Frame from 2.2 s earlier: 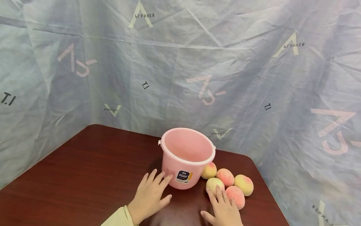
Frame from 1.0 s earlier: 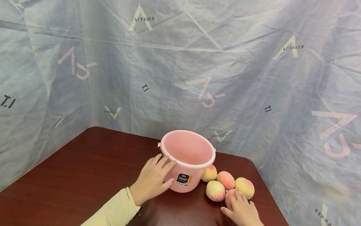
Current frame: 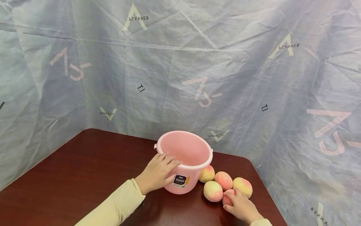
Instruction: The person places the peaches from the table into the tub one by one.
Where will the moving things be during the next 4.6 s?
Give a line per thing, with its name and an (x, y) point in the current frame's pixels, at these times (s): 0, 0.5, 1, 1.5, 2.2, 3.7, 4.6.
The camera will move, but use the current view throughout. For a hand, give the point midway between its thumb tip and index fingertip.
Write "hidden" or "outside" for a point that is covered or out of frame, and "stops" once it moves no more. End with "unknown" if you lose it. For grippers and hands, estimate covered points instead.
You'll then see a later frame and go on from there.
pink plastic bucket: (184, 161) (184, 162) (183, 167) (182, 167) stops
pink peach: (232, 200) (232, 200) (231, 201) (231, 200) (231, 200) (232, 197) (231, 193)
left hand: (177, 168) (178, 166) (175, 172) (177, 174) (178, 178) stops
right hand: (224, 202) (224, 199) (225, 200) (227, 202) (227, 203) (228, 197) (227, 194)

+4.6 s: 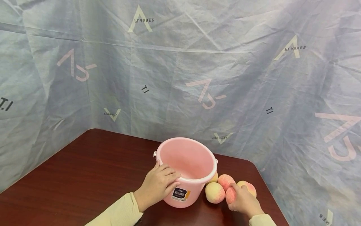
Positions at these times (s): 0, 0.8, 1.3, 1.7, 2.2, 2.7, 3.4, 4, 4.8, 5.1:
pink peach: (235, 196) (233, 186) (233, 180) (233, 177) (233, 174) (232, 172) (228, 167) (224, 164) (215, 160) (211, 160)
right hand: (231, 197) (231, 187) (231, 180) (231, 178) (232, 173) (230, 172) (227, 167) (222, 163) (213, 160) (209, 160)

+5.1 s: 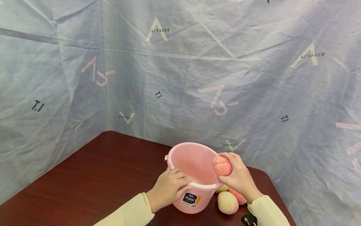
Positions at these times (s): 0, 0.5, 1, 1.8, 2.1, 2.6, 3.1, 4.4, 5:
pink peach: (222, 166) (218, 166) (211, 166) (199, 164) (198, 163) (196, 166) (199, 164) hidden (182, 174)
right hand: (220, 166) (216, 166) (208, 168) (198, 167) (197, 167) (195, 170) (198, 169) (194, 166) (198, 166)

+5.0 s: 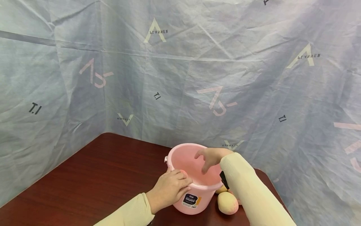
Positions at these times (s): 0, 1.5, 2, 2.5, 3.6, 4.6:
right hand: (198, 167) (214, 163) (228, 166) (241, 175) (233, 200) (224, 199)

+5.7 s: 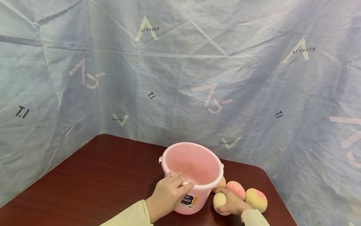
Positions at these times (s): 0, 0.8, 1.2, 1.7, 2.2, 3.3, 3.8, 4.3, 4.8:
pale yellow peach: (223, 203) (222, 203) (221, 204) (222, 204) (222, 205) (220, 211) (220, 213) stops
right hand: (217, 203) (217, 204) (217, 204) (218, 205) (217, 206) (218, 214) stops

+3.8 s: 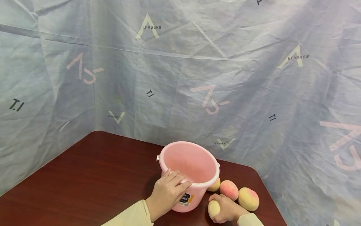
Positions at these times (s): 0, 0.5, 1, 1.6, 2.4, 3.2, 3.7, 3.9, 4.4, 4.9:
pale yellow peach: (217, 210) (217, 211) (219, 211) (221, 205) (222, 196) (223, 192) (226, 188) (226, 187) (228, 185) (228, 184)
right hand: (213, 213) (213, 213) (215, 212) (216, 206) (217, 196) (218, 192) (221, 188) (222, 187) (222, 185) (222, 184)

